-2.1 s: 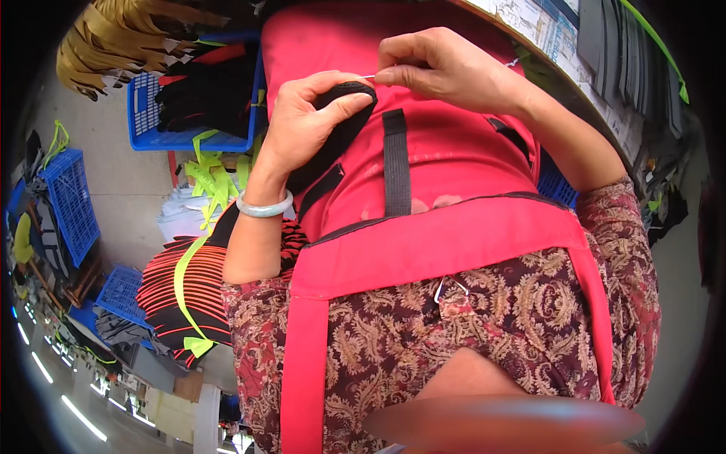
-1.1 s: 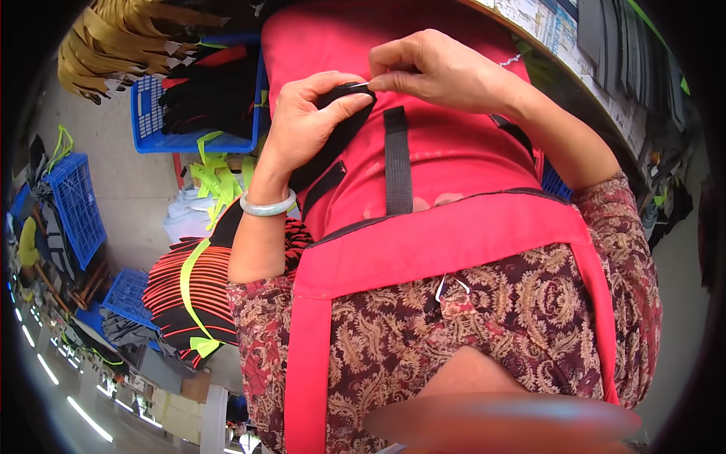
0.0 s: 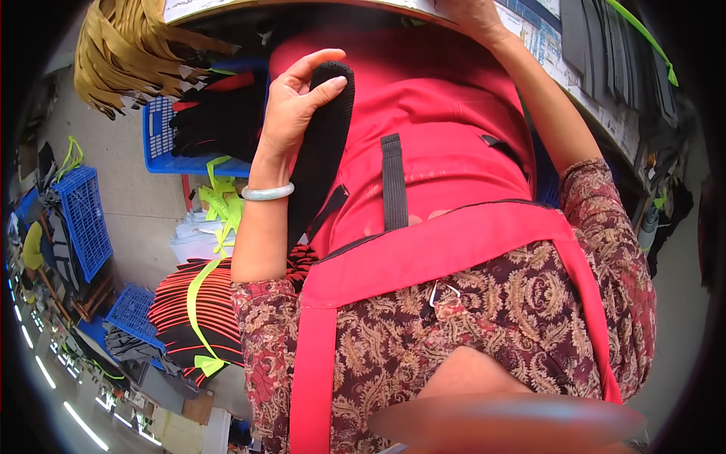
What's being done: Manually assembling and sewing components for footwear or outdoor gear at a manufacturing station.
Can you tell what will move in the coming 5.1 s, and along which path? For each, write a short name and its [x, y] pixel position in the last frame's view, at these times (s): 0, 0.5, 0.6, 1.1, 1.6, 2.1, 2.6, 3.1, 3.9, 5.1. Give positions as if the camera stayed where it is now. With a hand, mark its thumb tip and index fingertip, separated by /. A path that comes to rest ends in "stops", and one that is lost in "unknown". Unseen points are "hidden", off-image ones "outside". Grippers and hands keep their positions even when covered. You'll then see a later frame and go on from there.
black padded mesh strap: [318, 159] [338, 80] [315, 73] [202, 88] [195, 115] [203, 125] [212, 120] [227, 114] [258, 127] hidden
left hand: [345, 85]/[344, 59] [327, 136]/[326, 127] [301, 127]/[301, 123] [287, 108]/[286, 102] [267, 93]/[262, 88] [240, 103]/[248, 88] [260, 91]/[282, 73] [209, 111]/[224, 92] [180, 159]/[190, 144] [282, 163]/[283, 165]
right hand: outside outside outside [293, 129]/[311, 132] [282, 116]/[303, 126] [306, 99]/[320, 105] [307, 75]/[300, 73] [325, 82]/[324, 85] [328, 99]/[323, 100] [315, 94]/[315, 92]

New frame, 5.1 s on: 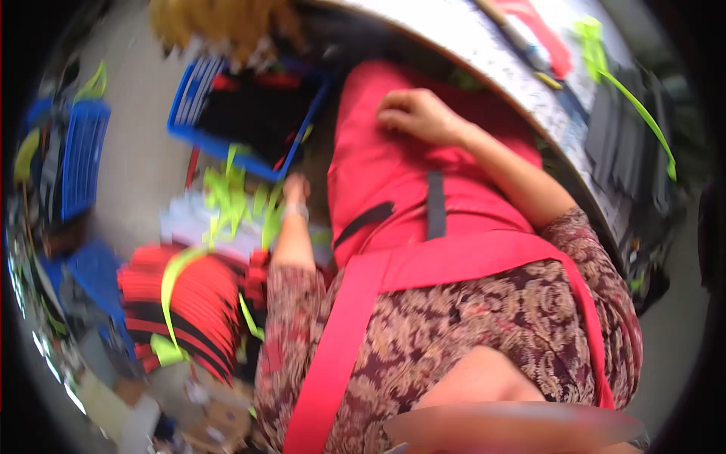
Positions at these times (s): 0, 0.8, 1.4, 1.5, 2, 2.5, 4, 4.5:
red and black fabric strap sleeve: [539, 32] outside hidden [601, 115] [493, 91] [487, 89] [577, 47] [567, 99]
gray foam padding strip: hidden hidden hidden hidden [597, 94] [574, 120] [461, 114] [469, 138]
left hand: [301, 173]/[302, 176] [341, 73]/[342, 65] [417, 18]/[451, 18] outside outside/[371, 0] outside [333, 30]/[365, 19] [352, 46]/[369, 45]
right hand: [384, 117]/[382, 116] outside/[530, 4] [542, 87]/[533, 81] [530, 146]/[522, 139] [571, 124]/[600, 118] [558, 150]/[547, 136] [379, 37]/[397, 28] [382, 76]/[390, 66]

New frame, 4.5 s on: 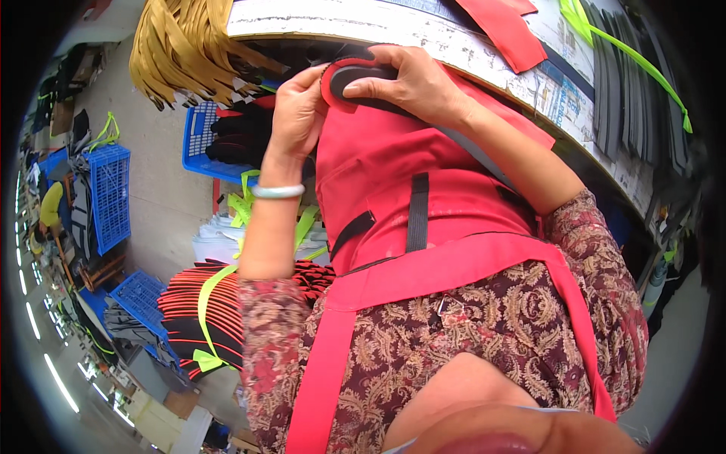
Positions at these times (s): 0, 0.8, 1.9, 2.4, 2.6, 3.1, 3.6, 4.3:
red and black fabric strap sleeve: [459, 91] [446, 104] [311, 69] [295, 84] [301, 95] [298, 88] [290, 92] [289, 95]
gray foam padding strip: [448, 132] [439, 146] [437, 145] [438, 139] [425, 127] [457, 162] [445, 151] [433, 145]
left hand: [322, 70]/[339, 63] [338, 91]/[347, 93] [278, 95]/[305, 54] [339, 56]/[360, 49] [330, 62]/[347, 57] [335, 66]/[358, 61] [345, 72]/[345, 73] [343, 75]/[344, 78]
right hand: [351, 92]/[362, 79] [360, 98]/[359, 87] [349, 86]/[345, 62] [352, 65]/[337, 30] [381, 123]/[357, 86] [387, 123]/[363, 105] [368, 117]/[359, 108] [368, 119]/[357, 109]

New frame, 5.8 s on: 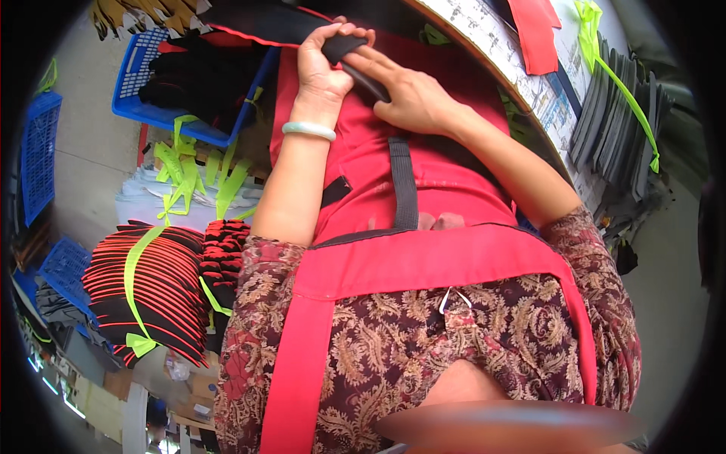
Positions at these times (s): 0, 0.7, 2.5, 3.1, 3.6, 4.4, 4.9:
red and black fabric strap sleeve: [278, 23] [279, 22] [306, 18] [303, 16] [297, 19] [290, 14] [298, 9]
gray foam padding strip: [372, 86] [367, 87] [364, 74] [349, 61] [352, 72] [363, 81] [345, 63]
left hand: [341, 25]/[344, 23] [331, 27]/[336, 21] [333, 19]/[350, 20] [337, 18]/[360, 20] [336, 21]/[341, 22] [330, 22]/[342, 19] [345, 26]/[363, 20]
right hand: [381, 97]/[352, 61] [376, 96]/[349, 66] [376, 85]/[348, 56] [364, 68]/[341, 44] [366, 87]/[351, 66] [380, 71]/[353, 60] [376, 67]/[351, 53]

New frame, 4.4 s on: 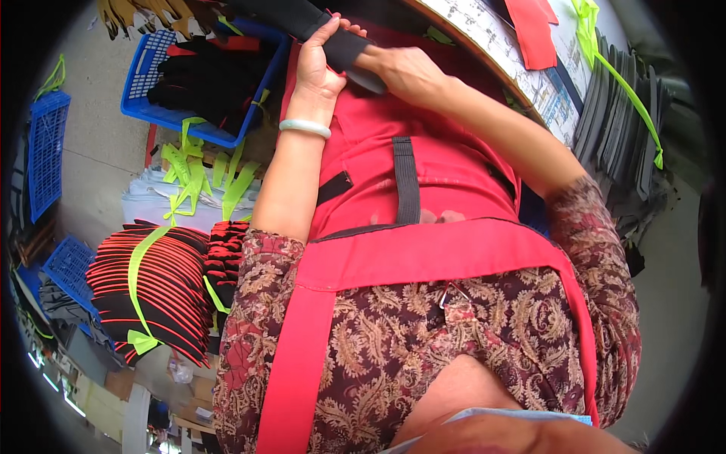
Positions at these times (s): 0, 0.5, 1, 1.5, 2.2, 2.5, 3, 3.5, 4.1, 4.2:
red and black fabric strap sleeve: [293, 16] [300, 12] [405, 37] [485, 32] [259, 24] [244, 33] [218, 45] [227, 55] outside outside
gray foam padding strip: [363, 79] [345, 62] hidden hidden hidden hidden hidden hidden hidden hidden
left hand: [330, 23]/[342, 20] [344, 26]/[362, 21] [451, 98]/[453, 82] [460, 135]/[441, 162] [320, 24]/[342, 24] [318, 20]/[343, 17] [279, 37]/[304, 29] [327, 46]/[333, 42] outside unknown
right hand: [379, 69]/[353, 59] [376, 65]/[351, 52] [495, 83]/[474, 67] outside [387, 49]/[384, 28] [376, 47]/[367, 25] [420, 20]/[408, 45] [369, 48]/[369, 53] unknown

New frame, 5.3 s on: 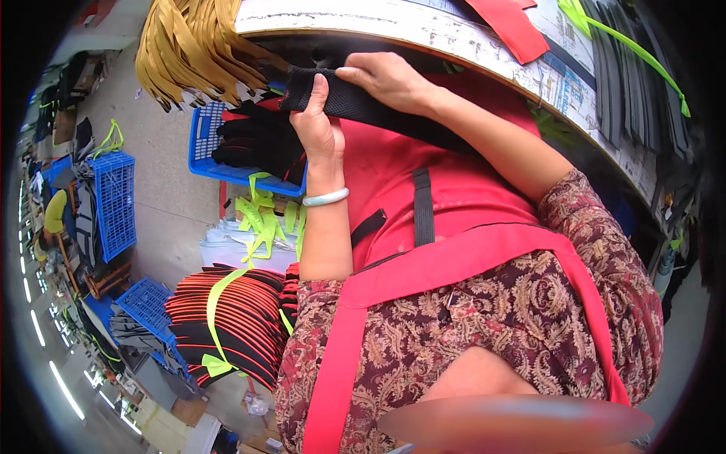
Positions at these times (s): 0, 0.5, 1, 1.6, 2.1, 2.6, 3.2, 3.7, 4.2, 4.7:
red and black fabric strap sleeve: [391, 113] [374, 110] [328, 124] [324, 204] [326, 194] [365, 213] [363, 206] [356, 187] [350, 189] [357, 180]
left hand: [320, 77]/[313, 68] [286, 95]/[285, 87] [267, 106]/[270, 102] [373, 160]/[371, 136] [390, 149]/[386, 142] [390, 149]/[383, 145] [404, 126]/[404, 132] [375, 108]/[381, 104] [372, 111]/[378, 114] [394, 134]/[398, 125]
right hand: [340, 71]/[355, 77] [367, 103]/[374, 99] [394, 126]/[401, 113] [357, 139]/[361, 123] [357, 118]/[380, 114] [349, 101]/[360, 103] [358, 101]/[372, 99] [539, 43]/[541, 38] [498, 14]/[498, 4] [426, 106]/[417, 100]

